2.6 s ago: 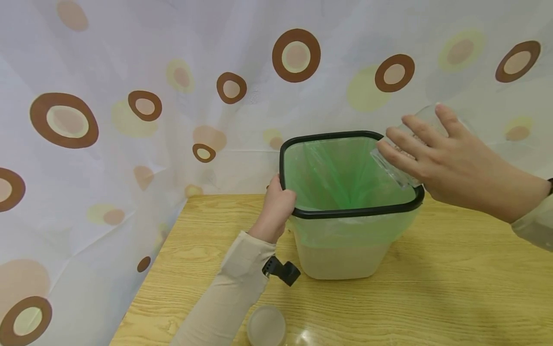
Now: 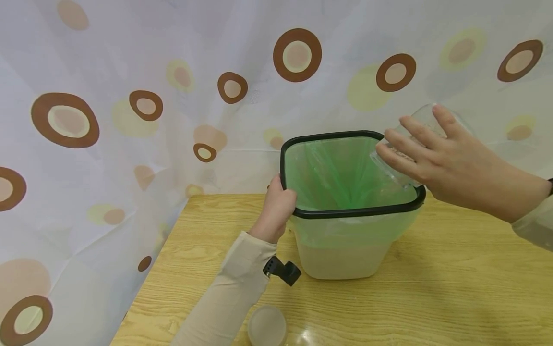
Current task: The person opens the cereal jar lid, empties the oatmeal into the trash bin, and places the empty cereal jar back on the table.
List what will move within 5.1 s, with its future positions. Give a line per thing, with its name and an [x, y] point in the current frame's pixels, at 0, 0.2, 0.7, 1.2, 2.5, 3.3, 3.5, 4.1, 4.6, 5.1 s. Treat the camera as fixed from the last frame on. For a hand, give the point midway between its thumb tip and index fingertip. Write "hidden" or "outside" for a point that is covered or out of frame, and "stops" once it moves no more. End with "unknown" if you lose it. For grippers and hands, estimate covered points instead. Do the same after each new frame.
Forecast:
clear cereal jar: [416, 148] [416, 147] [415, 148] [412, 149] [408, 151] [405, 153] [403, 153] stops
right hand: [404, 158] [404, 158] [397, 151] [397, 154] [398, 162] stops

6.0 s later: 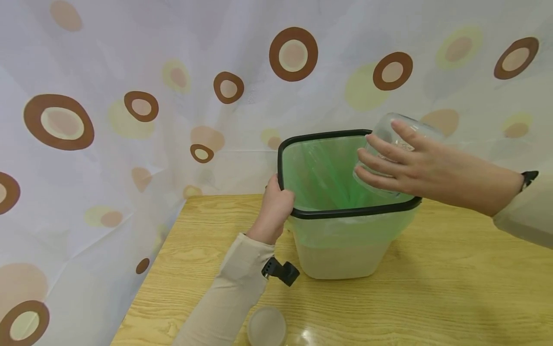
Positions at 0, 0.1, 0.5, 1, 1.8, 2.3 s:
right hand: [390, 168] [389, 168] [388, 170] [388, 170] [379, 163] unknown

